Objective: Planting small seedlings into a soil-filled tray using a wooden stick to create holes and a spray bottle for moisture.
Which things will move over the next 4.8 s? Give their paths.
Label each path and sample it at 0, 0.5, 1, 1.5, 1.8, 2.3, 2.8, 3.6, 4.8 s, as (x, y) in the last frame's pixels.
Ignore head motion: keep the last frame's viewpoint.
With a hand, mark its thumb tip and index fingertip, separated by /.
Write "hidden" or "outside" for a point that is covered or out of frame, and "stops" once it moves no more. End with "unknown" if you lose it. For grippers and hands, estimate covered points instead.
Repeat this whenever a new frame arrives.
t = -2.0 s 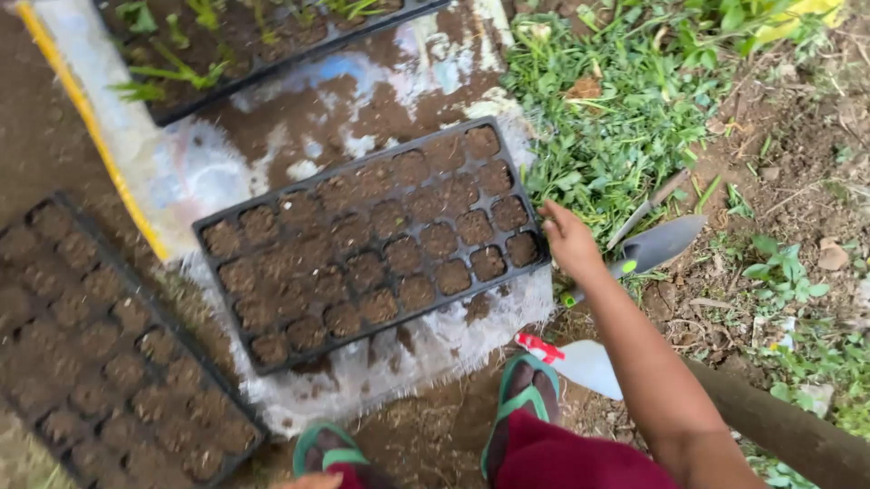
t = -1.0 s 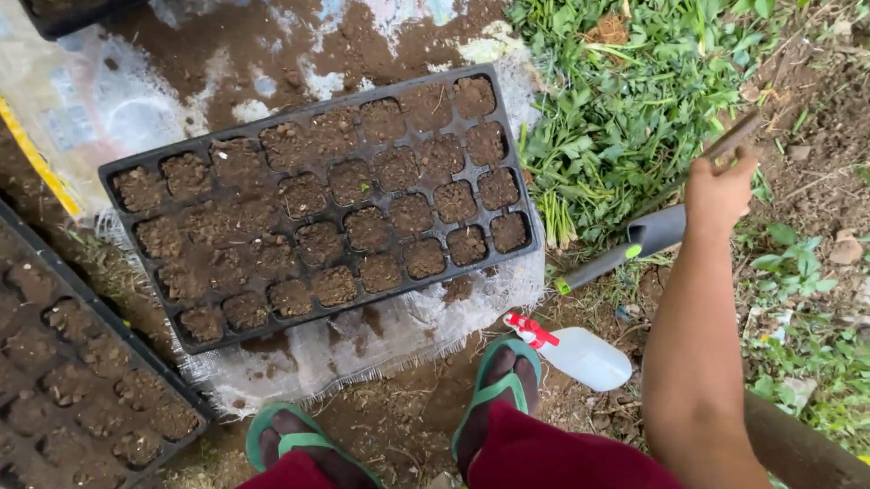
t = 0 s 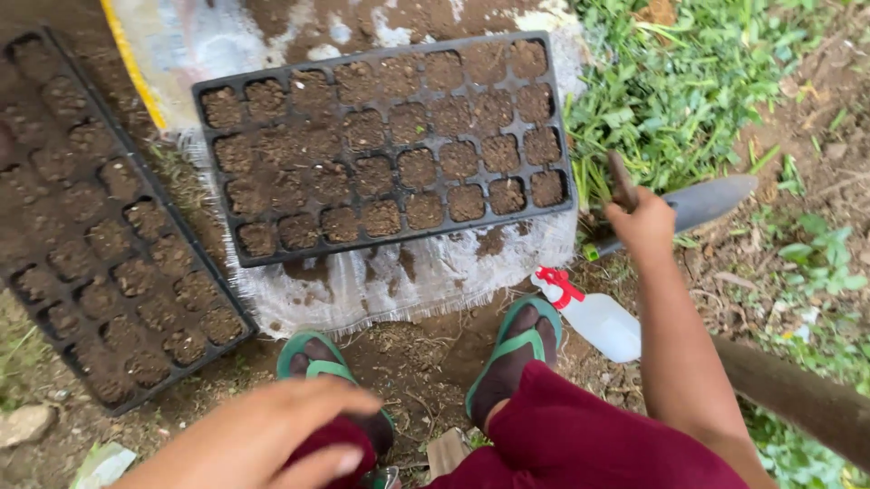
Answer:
wooden-handled knife: (628, 197) (656, 189) (664, 172) (618, 191) (624, 190) (629, 179) (644, 173) (650, 184) (660, 190)
green celery seedling: hidden (600, 168) (503, 150) (516, 145) (524, 145) (541, 164) (551, 174) (559, 181) (567, 186)
left hand: (361, 450)/(379, 408) (607, 191)/(597, 179) (509, 159)/(501, 139) (530, 150)/(523, 139) (535, 146)/(535, 140) (546, 170)/(548, 164) (551, 181)/(554, 175) (544, 188)/(554, 183) (547, 194)/(555, 157)
right hand: (614, 206)/(616, 198) (622, 198)/(617, 191) (639, 187)/(628, 176) (595, 208)/(597, 198) (593, 205)/(599, 194) (599, 188)/(607, 180) (616, 184)/(622, 175) (613, 190)/(621, 180) (632, 189)/(635, 192)

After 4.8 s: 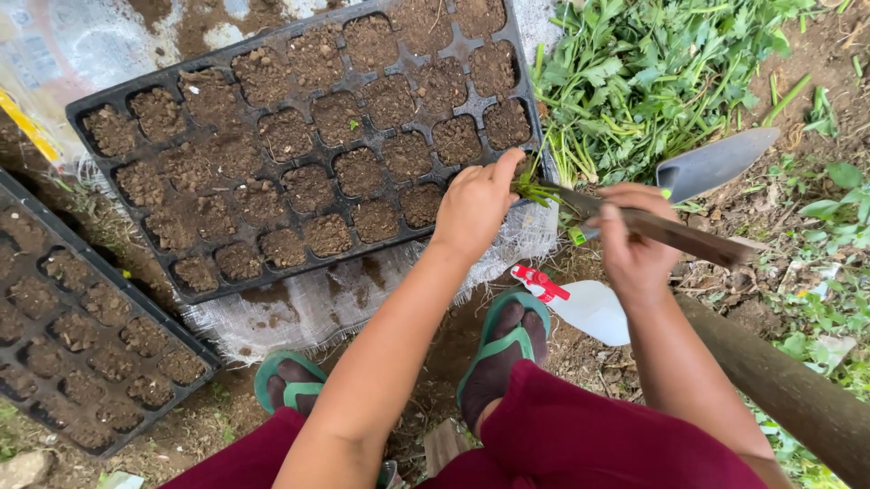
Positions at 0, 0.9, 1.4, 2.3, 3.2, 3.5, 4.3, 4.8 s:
wooden-handled knife: (639, 221) (660, 178) (640, 277) (529, 248) (550, 235) (549, 236) (631, 269) (574, 172)
green celery seedling: hidden (611, 148) (469, 196) (430, 190) (462, 200) (468, 195) (476, 192) (475, 187)
left hand: (511, 195)/(515, 151) (538, 228)/(542, 219) (473, 218)/(475, 201) (435, 186)/(439, 173) (457, 198)/(463, 188) (456, 195)/(459, 179) (469, 207)/(467, 186) (464, 208)/(464, 177)
right hand: (607, 201)/(611, 205) (615, 179)/(630, 174) (604, 247)/(581, 243) (518, 235)/(505, 234) (515, 211)/(510, 210) (515, 212)/(511, 211) (604, 234)/(591, 238) (571, 199)/(579, 181)

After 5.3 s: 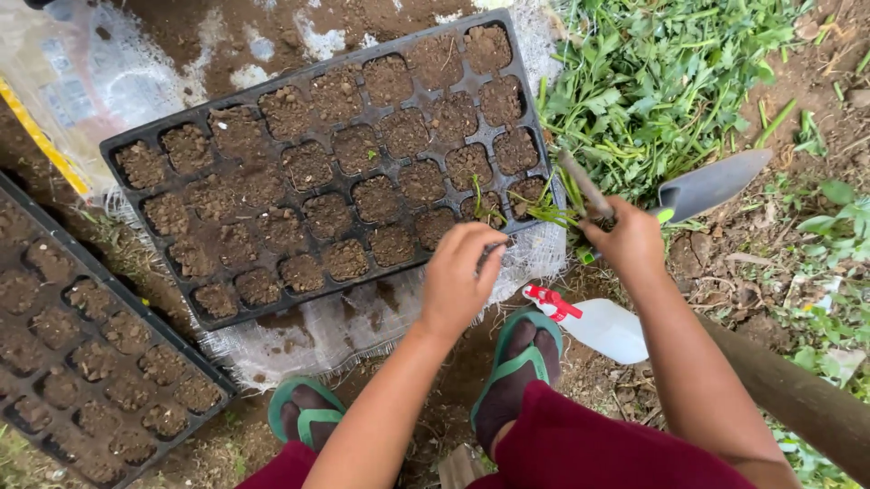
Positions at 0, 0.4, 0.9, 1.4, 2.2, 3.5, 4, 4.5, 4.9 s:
wooden-handled knife: (598, 201) (645, 222) (593, 347) (484, 316) (478, 273) (515, 273) (504, 284) (500, 286) (499, 291)
leafy green celery seedling: (576, 201) (606, 217) (412, 276) (369, 234) (402, 235) (428, 232) (434, 236) (427, 225) (427, 223)
left hand: (499, 249)/(503, 238) (553, 292)/(553, 273) (435, 295)/(437, 276) (378, 259)/(383, 247) (403, 254)/(397, 243) (420, 255)/(416, 242) (423, 248)/(419, 239) (428, 248)/(417, 240) (431, 256)/(421, 237)
right hand: (582, 231)/(592, 220) (599, 254)/(611, 245) (552, 335)/(525, 325) (467, 308)/(452, 293) (457, 261)/(444, 262) (474, 261)/(466, 256) (462, 262)/(453, 256) (465, 268)/(457, 264) (466, 275)/(458, 270)

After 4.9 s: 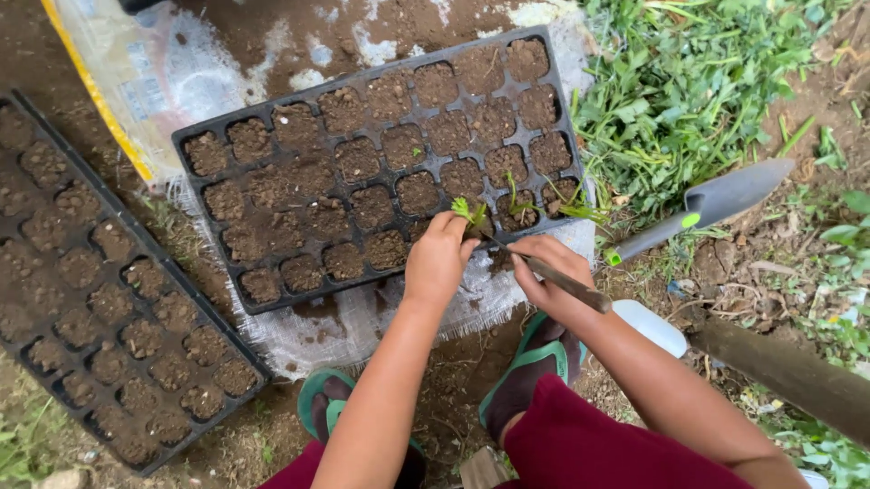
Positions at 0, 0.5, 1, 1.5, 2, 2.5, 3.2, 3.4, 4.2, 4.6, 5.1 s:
wooden-handled knife: (546, 270) (789, 232) (774, 169) (630, 198) (634, 204) (635, 199) (640, 288) (604, 293) (464, 275) (474, 271) (476, 268)
green celery seedling: hidden hidden hidden hidden hidden hidden (517, 277) (380, 314) (384, 252) (401, 251) (397, 258)
left hand: (475, 245)/(465, 227) (479, 242)/(464, 235) (478, 242)/(465, 230) (471, 250)/(441, 223) (540, 276)/(542, 268) (563, 283)/(566, 276) (523, 291)/(528, 280) (388, 312)/(389, 299) (385, 252)/(385, 245) (398, 258)/(398, 250) (396, 263)/(392, 252)
right hand: (515, 255)/(507, 250) (748, 207)/(732, 204) (743, 195)/(734, 183) (619, 218)/(625, 200) (624, 219)/(633, 209) (620, 215)/(630, 204) (606, 296)/(584, 293) (543, 298)/(527, 292) (445, 266)/(431, 264) (449, 259)/(436, 260) (450, 260)/(440, 263)

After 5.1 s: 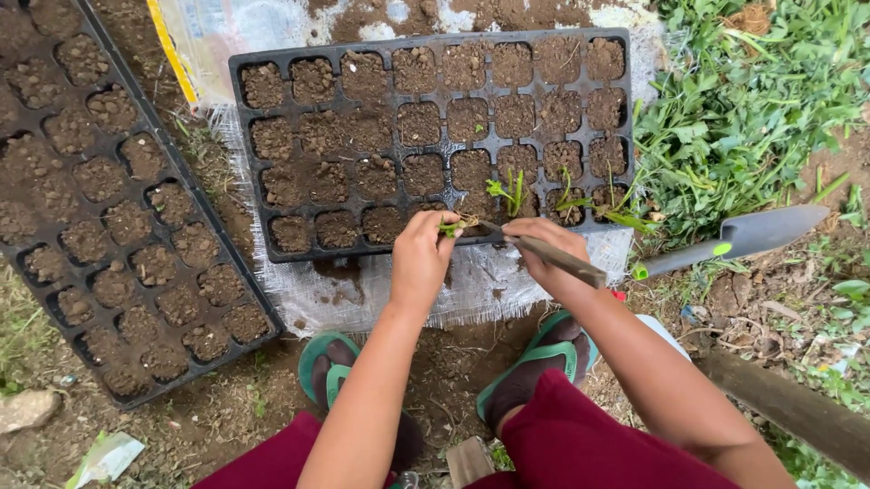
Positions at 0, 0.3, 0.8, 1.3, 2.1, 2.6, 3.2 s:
wooden-handled knife: (541, 249) (532, 252) (532, 246) (557, 242) (562, 255) (595, 260) outside
green celery seedling: (458, 225) (453, 223) (456, 225) (474, 222) (480, 229) (481, 230) (497, 223)
left hand: (456, 231)/(454, 218) (454, 225)/(455, 214) (454, 231)/(456, 219) (463, 229)/(464, 221) (471, 227)/(477, 222) (471, 242)/(480, 214) (489, 230)/(492, 214)
right hand: (515, 236)/(505, 237) (513, 239)/(503, 240) (513, 234)/(502, 236) (525, 229)/(519, 226) (530, 239)/(527, 234) (561, 241)/(557, 235) (832, 230)/(839, 223)

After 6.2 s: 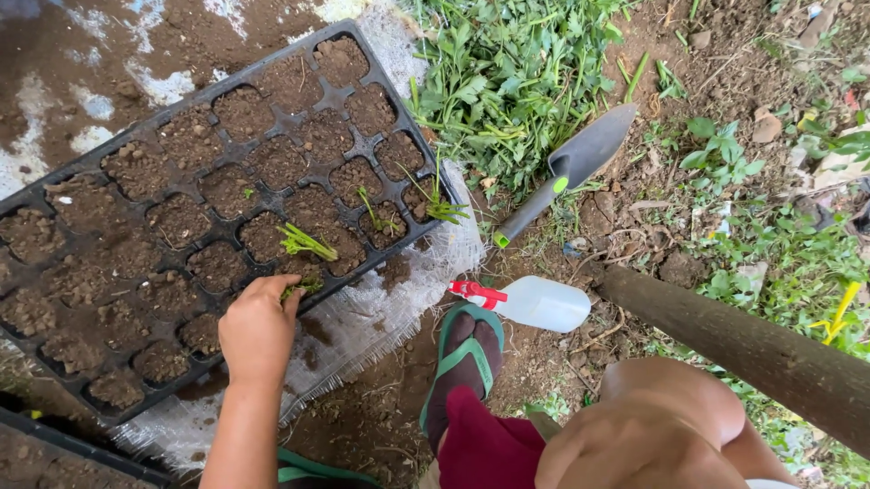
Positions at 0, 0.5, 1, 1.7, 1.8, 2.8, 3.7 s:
wooden-handled knife: hidden hidden hidden hidden (619, 259) (595, 116) (283, 358)
green celery seedling: (302, 288) (305, 282) (304, 285) (301, 288) (302, 284) (282, 271) (282, 271)
green celery seedling: hidden hidden hidden hidden hidden (533, 126) (150, 381)
left hand: (297, 291)/(294, 280) (297, 289)/(294, 277) (293, 289)/(293, 282) (296, 298)/(285, 279) (293, 295)/(284, 279) (309, 310)/(315, 293) (171, 374)/(171, 355)

